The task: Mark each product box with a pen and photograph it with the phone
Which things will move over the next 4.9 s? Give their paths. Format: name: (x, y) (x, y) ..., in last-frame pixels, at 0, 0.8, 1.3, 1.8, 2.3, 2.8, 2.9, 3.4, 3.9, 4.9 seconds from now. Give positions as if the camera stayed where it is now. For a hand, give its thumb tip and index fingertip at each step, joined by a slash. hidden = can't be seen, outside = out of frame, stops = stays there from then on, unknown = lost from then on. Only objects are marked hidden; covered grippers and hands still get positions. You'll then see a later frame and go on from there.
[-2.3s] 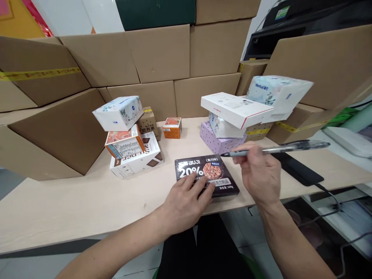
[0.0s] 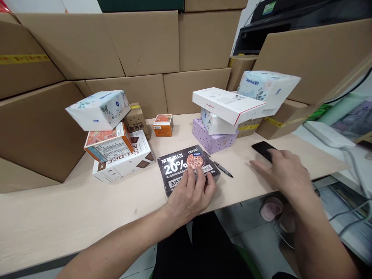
black snack box marked 20%: (188, 167) (187, 168) (185, 168) (183, 168) (183, 169) (183, 168) (185, 167) (180, 155) (175, 139) (171, 135)
black smartphone: (271, 153) (266, 163) (232, 179) (223, 175) (221, 174) (222, 174) (232, 170) (278, 156) (280, 156) (284, 156)
white power bank box: (227, 103) (227, 103) (227, 103) (227, 103) (227, 103) (227, 103) (227, 103) (227, 103) (227, 103) (213, 123)
left hand: (204, 184)/(209, 174) (203, 185)/(209, 174) (205, 186)/(209, 175) (205, 186)/(204, 180) (205, 187)/(204, 181) (204, 186)/(205, 179) (201, 184)/(206, 174) (192, 167)/(198, 160) (184, 149)/(190, 143) (171, 150)/(182, 150)
right hand: (249, 160)/(261, 155) (265, 175)/(272, 163) (226, 194)/(241, 165) (218, 188)/(229, 162) (214, 187)/(227, 160) (216, 186)/(230, 160) (224, 182)/(240, 157) (272, 161)/(286, 150) unknown

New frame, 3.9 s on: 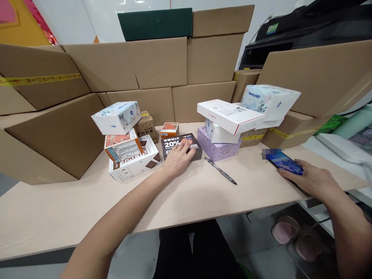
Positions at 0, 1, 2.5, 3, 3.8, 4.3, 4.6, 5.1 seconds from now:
white power bank box: (229, 115) (214, 132) (194, 171) (192, 172) (189, 182) (186, 178) (180, 177) (184, 181)
left hand: (189, 155)/(194, 150) (175, 155)/(186, 156) (169, 183)/(170, 172) (166, 185)/(169, 172) (160, 187)/(155, 164) (159, 187)/(149, 160) (154, 190)/(142, 169) (153, 194)/(149, 177)

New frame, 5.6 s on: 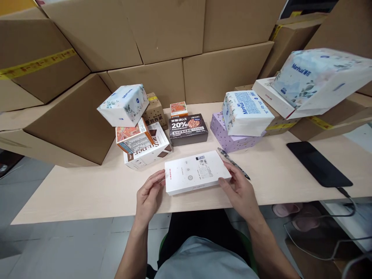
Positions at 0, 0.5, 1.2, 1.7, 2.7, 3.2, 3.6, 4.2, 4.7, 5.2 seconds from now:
pen: (234, 164) (234, 164) (233, 163) (234, 162) (237, 167) (234, 166) (263, 164) (227, 174) stops
black smartphone: (319, 164) (319, 164) (319, 164) (319, 164) (319, 164) (319, 164) (319, 164) (319, 164) (314, 159) (301, 164)
white power bank box: (196, 172) (195, 175) (196, 180) (195, 181) (212, 192) (211, 193) (205, 184) stops
left hand: (161, 183)/(164, 175) (169, 185)/(161, 165) (188, 224)/(184, 181) (198, 226)/(186, 185) (206, 206)/(213, 194) (204, 206)/(213, 194) (203, 199)/(207, 186) (201, 195)/(205, 183) stops
right hand: (220, 179)/(222, 163) (220, 179)/(220, 164) (236, 176)/(236, 168) (237, 167)/(240, 168) (216, 163)/(217, 168) (215, 163)/(216, 168) (240, 167)/(242, 167) (237, 170)/(246, 173) (302, 157)/(326, 160) (288, 171)/(310, 163)

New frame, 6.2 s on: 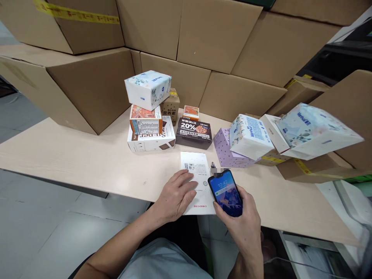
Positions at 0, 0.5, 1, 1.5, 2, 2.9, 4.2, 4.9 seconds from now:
black smartphone: (226, 194) (228, 194) (251, 201) (243, 200) (273, 200) (282, 201) stops
white power bank box: (196, 182) (197, 182) (198, 182) (198, 183) (198, 181) (202, 118) stops
floral Manhua tissue pack: (250, 137) (250, 137) (250, 137) (250, 137) (250, 137) (250, 137) (194, 172) (198, 168)
left hand: (194, 192)/(199, 185) (194, 192)/(198, 184) (194, 192)/(198, 185) (194, 192)/(198, 185) (196, 225)/(209, 209) (192, 131)/(201, 126) (176, 152)/(184, 157) (171, 151)/(176, 160)
right hand: (217, 200)/(233, 185) (220, 199)/(236, 184) (239, 204)/(259, 191) (231, 203)/(250, 186) (261, 201)/(279, 199) (268, 184)/(291, 175) (212, 187)/(224, 164) (214, 179)/(220, 166)

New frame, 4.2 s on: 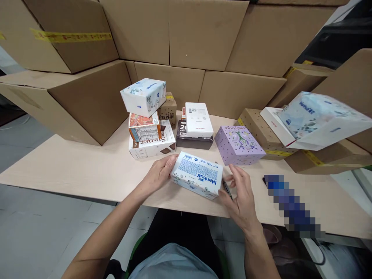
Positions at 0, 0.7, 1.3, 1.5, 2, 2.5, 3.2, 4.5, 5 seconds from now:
pen: (227, 188) hidden hidden hidden hidden hidden (247, 176) (230, 169) (270, 189)
left hand: (176, 156)/(185, 160) (172, 156)/(178, 163) (172, 158)/(181, 156) (174, 158)/(180, 158) (178, 160)/(181, 158) (182, 164)/(179, 153) (179, 164)/(179, 150) (192, 189)/(199, 180) (190, 187)/(199, 179)
right hand: (217, 189)/(227, 164) (218, 180)/(223, 166) (223, 182)/(221, 171) (224, 182)/(220, 178) (223, 180)/(218, 175) (220, 179)/(219, 171) (242, 181)/(246, 183) (211, 167)/(208, 169) (244, 171)/(241, 169)

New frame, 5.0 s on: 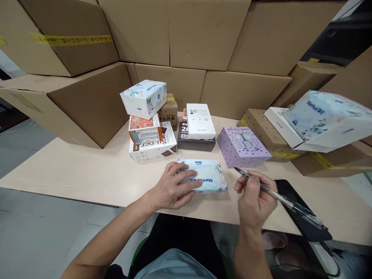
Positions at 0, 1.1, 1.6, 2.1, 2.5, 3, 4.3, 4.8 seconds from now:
pen: (280, 198) (244, 185) stops
black smartphone: (300, 208) (293, 202) (292, 207) (241, 204) (231, 199) (229, 196) (265, 198) hidden
right hand: (249, 176)/(246, 173) (284, 204)/(305, 200) (278, 210)/(314, 196) (233, 214)/(249, 193) (223, 208)/(239, 188) (221, 205)/(236, 186) (252, 203)/(274, 188) unknown

